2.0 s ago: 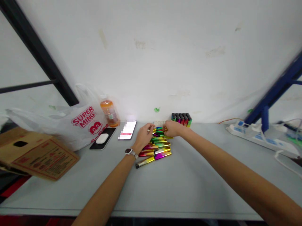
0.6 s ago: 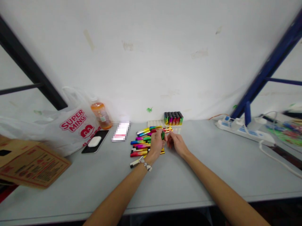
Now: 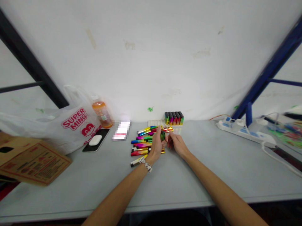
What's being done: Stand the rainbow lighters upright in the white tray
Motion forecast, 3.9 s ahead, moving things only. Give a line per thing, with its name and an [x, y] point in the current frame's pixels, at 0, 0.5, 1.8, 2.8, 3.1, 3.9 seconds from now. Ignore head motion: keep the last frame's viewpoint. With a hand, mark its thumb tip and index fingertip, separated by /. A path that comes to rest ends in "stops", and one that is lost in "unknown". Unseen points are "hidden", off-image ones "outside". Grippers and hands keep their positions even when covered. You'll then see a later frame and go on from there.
green and gold lighter: [162, 136] [163, 135] [169, 120] stops
left hand: [160, 126]/[166, 140] [162, 128]/[165, 140] [171, 119]/[170, 116] [163, 122]/[170, 117] [160, 124]/[169, 117] [161, 123]/[170, 117]
right hand: [170, 131]/[167, 143] [169, 137]/[168, 139] [172, 145]/[168, 147] [172, 144]/[168, 146] [172, 142]/[168, 143] [172, 141]/[168, 140]

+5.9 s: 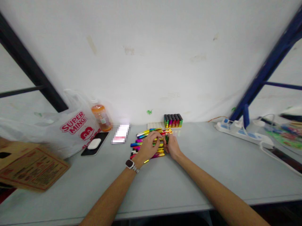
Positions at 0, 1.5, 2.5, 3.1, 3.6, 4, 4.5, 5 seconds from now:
green and gold lighter: [166, 139] [165, 138] [162, 119] [164, 118] [163, 118] stops
red and gold lighter: hidden hidden hidden hidden [165, 133] [165, 133] [157, 132] [158, 140]
left hand: [158, 139]/[163, 139] [162, 137]/[162, 136] [163, 116]/[164, 116] [162, 118]/[166, 116] [158, 122]/[163, 113] [157, 131]/[159, 129] [161, 131]/[161, 131] [165, 136]/[162, 142]

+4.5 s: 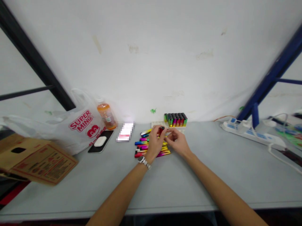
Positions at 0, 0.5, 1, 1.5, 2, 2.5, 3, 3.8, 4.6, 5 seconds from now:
red and gold lighter: [162, 131] [163, 139] [163, 140] [162, 138] [162, 138] [162, 136] [162, 137] [165, 117] [165, 119] [164, 120]
left hand: [166, 130]/[166, 130] [170, 135]/[167, 141] [168, 136]/[165, 144] [167, 134]/[164, 142] [167, 134]/[164, 142] [169, 135]/[165, 135] [166, 140]/[165, 138] [162, 136]/[162, 131] [162, 136]/[161, 134] [160, 134]/[158, 133]
right hand: [165, 137]/[167, 135] [169, 136]/[172, 142] [169, 137]/[171, 143] [169, 138]/[170, 143] [168, 138]/[170, 144] [168, 138]/[169, 142] [167, 142]/[162, 136] [166, 115]/[166, 113] [168, 116]/[167, 116] [166, 116]/[165, 117]

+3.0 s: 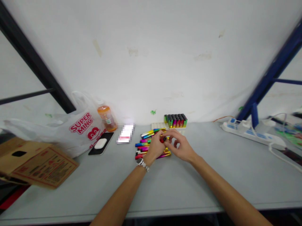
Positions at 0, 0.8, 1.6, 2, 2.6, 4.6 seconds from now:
red and gold lighter: [163, 139] [166, 119] [165, 120] [165, 121] hidden [165, 120]
green and gold lighter: hidden hidden hidden hidden [155, 135] [162, 136]
left hand: [166, 141]/[166, 139] [163, 137]/[162, 132] [163, 137]/[161, 135] [161, 136]/[159, 134] [155, 135]/[156, 130] unknown
right hand: [167, 143]/[163, 137] [167, 116]/[166, 115] [168, 117]/[167, 118] [166, 117]/[166, 118] [166, 124]/[161, 115] [169, 135]/[169, 144]

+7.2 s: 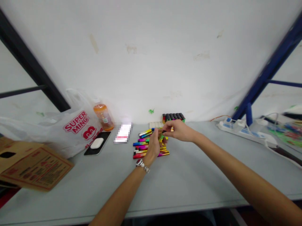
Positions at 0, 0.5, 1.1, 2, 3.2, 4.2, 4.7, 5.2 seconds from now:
green and gold lighter: [161, 137] [164, 118] [163, 120] hidden hidden [163, 121] stops
blue and gold lighter: hidden hidden hidden [148, 133] [144, 133] [157, 134] stops
right hand: [164, 133]/[163, 133] [165, 114]/[164, 114] [166, 118]/[164, 118] [163, 119]/[162, 117] [158, 128]/[159, 128] [170, 132]/[169, 139] [166, 135]/[168, 142] [165, 136]/[166, 143]

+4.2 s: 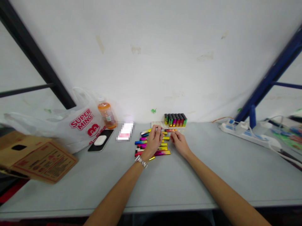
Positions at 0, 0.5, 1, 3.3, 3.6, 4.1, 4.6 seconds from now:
blue and gold lighter: [159, 132] [160, 134] [160, 134] [159, 135] [162, 123] [166, 121] [166, 121]
left hand: [161, 127]/[163, 131] [161, 127]/[163, 137] [160, 130]/[162, 137] unknown
right hand: [172, 131]/[171, 138] [168, 134]/[170, 141] [167, 135]/[168, 142] [159, 132]/[160, 130] [163, 120]/[163, 120] [166, 118]/[166, 118] [167, 119]/[166, 116]

